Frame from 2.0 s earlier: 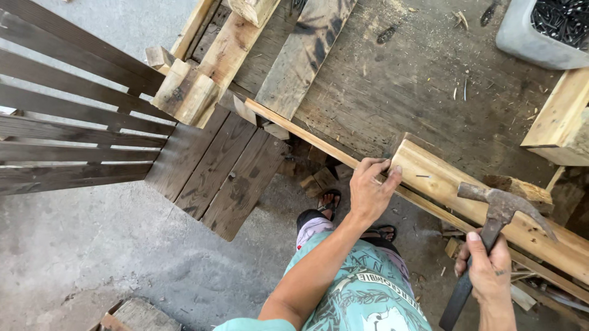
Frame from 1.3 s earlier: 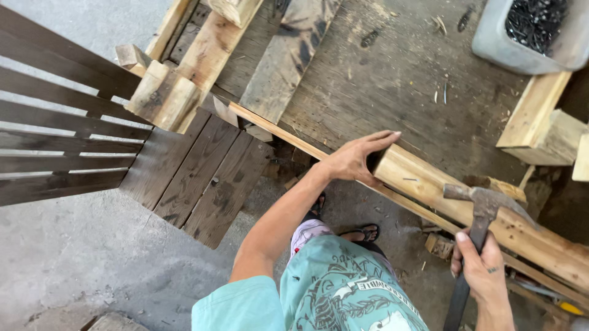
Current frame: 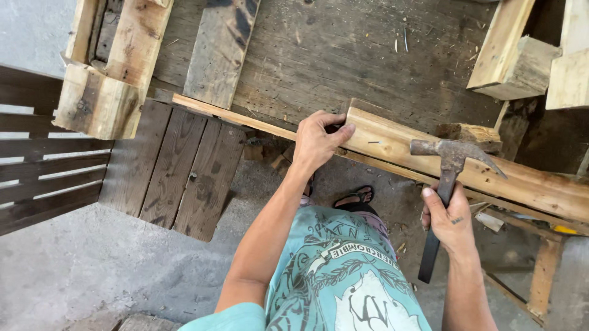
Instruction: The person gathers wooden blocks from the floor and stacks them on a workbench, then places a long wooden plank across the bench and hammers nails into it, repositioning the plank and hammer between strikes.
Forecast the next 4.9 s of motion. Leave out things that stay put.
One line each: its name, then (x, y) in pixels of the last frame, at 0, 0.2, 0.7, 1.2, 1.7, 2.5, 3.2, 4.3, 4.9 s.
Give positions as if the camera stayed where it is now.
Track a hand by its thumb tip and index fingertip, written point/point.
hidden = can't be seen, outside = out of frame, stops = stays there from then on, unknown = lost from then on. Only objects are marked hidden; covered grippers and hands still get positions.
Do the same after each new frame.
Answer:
claw hammer with dark handle: (444, 191) (438, 191) (373, 200) (375, 199) (394, 213) (395, 218) (390, 213) (415, 204) (420, 218)
long wide light wooden plank: (474, 170) (471, 167) (468, 167) (469, 164) (477, 170) (472, 169) (477, 170) (446, 154) (469, 168)
right hand: (427, 190)/(433, 189) (421, 197)/(432, 195) (368, 206)/(370, 189) (371, 207)/(373, 188) (390, 229)/(391, 207) (404, 190)/(387, 192) (406, 177)/(389, 179) (421, 180)/(406, 184) (425, 198)/(411, 201)

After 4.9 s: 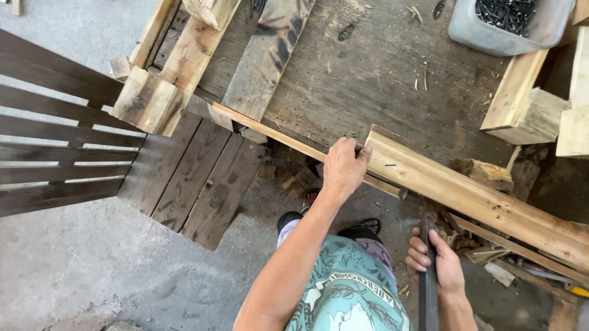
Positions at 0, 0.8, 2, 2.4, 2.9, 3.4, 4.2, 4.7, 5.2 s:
claw hammer with dark handle: (428, 253) (392, 121) (436, 209) (478, 224) (554, 273) (571, 282) (535, 232) (521, 238) (541, 242)
long wide light wooden plank: (480, 204) (455, 189) (491, 207) (491, 208) (491, 205) (494, 201) (450, 197) (466, 210) (481, 211)
left hand: (370, 148)/(361, 151) (374, 145)/(365, 148) (368, 147)/(356, 152) (367, 148)/(355, 153) (366, 150)/(355, 153) (368, 149)/(358, 151) (354, 132)/(356, 121) (359, 126)/(355, 119) (364, 126)/(356, 115)
right hand: (434, 233)/(420, 235) (390, 132)/(407, 123) (422, 218)/(429, 219) (433, 217)/(462, 199) (515, 262)/(558, 250) (564, 287)/outside (518, 241)/(532, 251) (503, 243)/(519, 251) (522, 239)/(526, 242)

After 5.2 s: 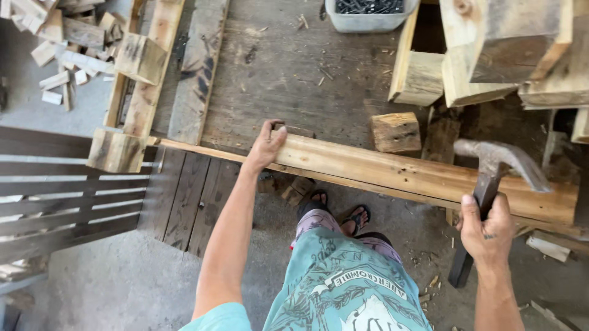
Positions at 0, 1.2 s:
claw hammer with dark handle: (484, 195) (341, 137)
left hand: (288, 126)/(284, 119) (300, 149)/(281, 133)
right hand: (463, 197)/(472, 199) (326, 140)/(333, 138)

